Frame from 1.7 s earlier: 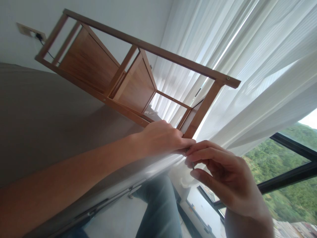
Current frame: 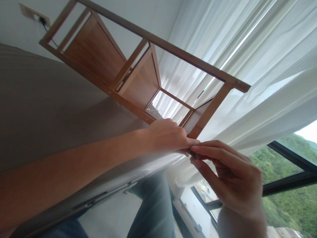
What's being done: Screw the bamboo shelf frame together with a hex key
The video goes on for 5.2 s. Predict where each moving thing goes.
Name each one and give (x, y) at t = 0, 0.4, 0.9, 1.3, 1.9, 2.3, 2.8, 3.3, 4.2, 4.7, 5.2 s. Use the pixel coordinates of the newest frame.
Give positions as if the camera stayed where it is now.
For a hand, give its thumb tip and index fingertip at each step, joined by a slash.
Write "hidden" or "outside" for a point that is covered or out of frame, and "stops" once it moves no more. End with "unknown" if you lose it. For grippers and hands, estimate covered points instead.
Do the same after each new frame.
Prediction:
small metal hex key: (196, 157) (198, 152) (201, 156) (198, 156) (194, 159) (193, 164) (198, 166) (200, 166) (195, 164) stops
right hand: (196, 163)/(194, 151) (197, 161)/(199, 149) (198, 155)/(202, 155) (198, 161)/(200, 159) (202, 166)/(196, 160) (199, 164)/(196, 161) (202, 173)/(195, 161) (204, 173)/(196, 162) (193, 168)/(196, 162) (194, 168)/(199, 162) (194, 168)/(199, 163)

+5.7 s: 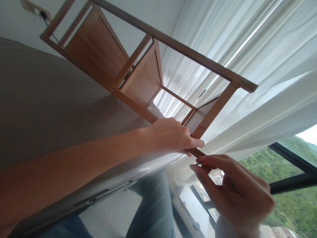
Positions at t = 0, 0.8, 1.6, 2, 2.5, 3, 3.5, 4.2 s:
small metal hex key: (198, 164) (196, 159) (191, 156) (197, 160) (198, 162) (199, 160) (200, 157) (201, 158)
left hand: (189, 152)/(191, 143) (189, 148)/(191, 143) (188, 145)/(190, 143) (187, 147)/(189, 143) (186, 147)/(190, 143) (188, 149)/(191, 143) (190, 153)/(195, 143) (189, 152)/(192, 142)
right hand: (198, 165)/(202, 164) (197, 161)/(200, 160) (199, 162)/(193, 157) (206, 169)/(197, 155) (206, 168)/(197, 160) (204, 163)/(198, 156) (203, 160)/(202, 156) (205, 162)/(203, 156)

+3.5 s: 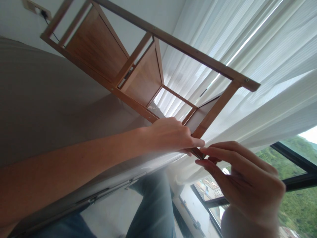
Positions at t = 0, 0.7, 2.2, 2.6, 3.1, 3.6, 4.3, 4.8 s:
small metal hex key: (201, 157) (202, 157) (205, 159) (202, 159) (197, 164) (202, 166) (196, 162) (195, 157)
right hand: (204, 159)/(203, 155) (206, 161)/(204, 155) (204, 161)/(211, 163) (201, 160)/(206, 165) (203, 171)/(198, 164) (202, 170)/(199, 164) (199, 165)/(199, 165) (198, 164)/(198, 156)

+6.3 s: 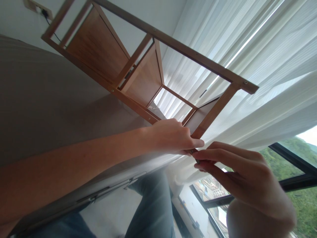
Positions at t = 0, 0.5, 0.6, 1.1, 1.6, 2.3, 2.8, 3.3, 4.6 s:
small metal hex key: (197, 161) (198, 158) (200, 159) (204, 164) (194, 162) (203, 167) (198, 168) (193, 161) (179, 179)
bamboo shelf frame: (148, 79) (148, 78) (148, 78) (147, 78) (148, 78) (148, 78) (148, 78) (148, 79) (152, 110)
left hand: (189, 150)/(193, 142) (189, 152)/(193, 143) (188, 153)/(192, 143) (188, 153)/(192, 143) (188, 151)/(193, 143) (189, 152)/(192, 143) (188, 152)/(193, 143) (189, 152)/(193, 144) (174, 171)/(178, 167)
right hand: (203, 167)/(195, 159) (200, 161)/(205, 159) (201, 159)/(207, 160) (199, 161)/(206, 171) (199, 169)/(194, 160) (206, 172)/(194, 162) (194, 173)/(194, 166) (192, 167)/(196, 167) (176, 187)/(176, 188)

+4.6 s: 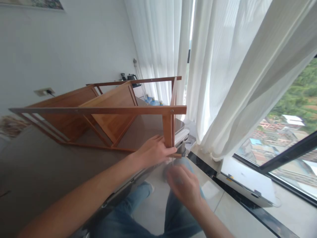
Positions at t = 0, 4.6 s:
small metal hex key: (172, 163) (191, 129)
bamboo shelf frame: (114, 116) (70, 112)
left hand: (170, 157)/(173, 151) (87, 113)/(87, 98)
right hand: (171, 172)/(169, 173) (191, 126)/(188, 124)

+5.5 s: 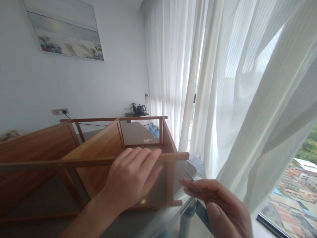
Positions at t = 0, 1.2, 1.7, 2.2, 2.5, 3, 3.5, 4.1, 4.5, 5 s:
small metal hex key: (189, 175) (184, 161) (184, 160) (185, 162) (183, 160) stops
left hand: (158, 163)/(160, 153) (168, 157)/(170, 149) stops
right hand: (204, 195)/(194, 185) (192, 184)/(182, 178) (198, 182)/(185, 180) (189, 172)/(185, 164) (185, 173)/(182, 169) (190, 179)/(182, 170) (190, 180)/(182, 173) (190, 180)/(183, 171) (191, 180)/(184, 174) (189, 179)/(183, 171)

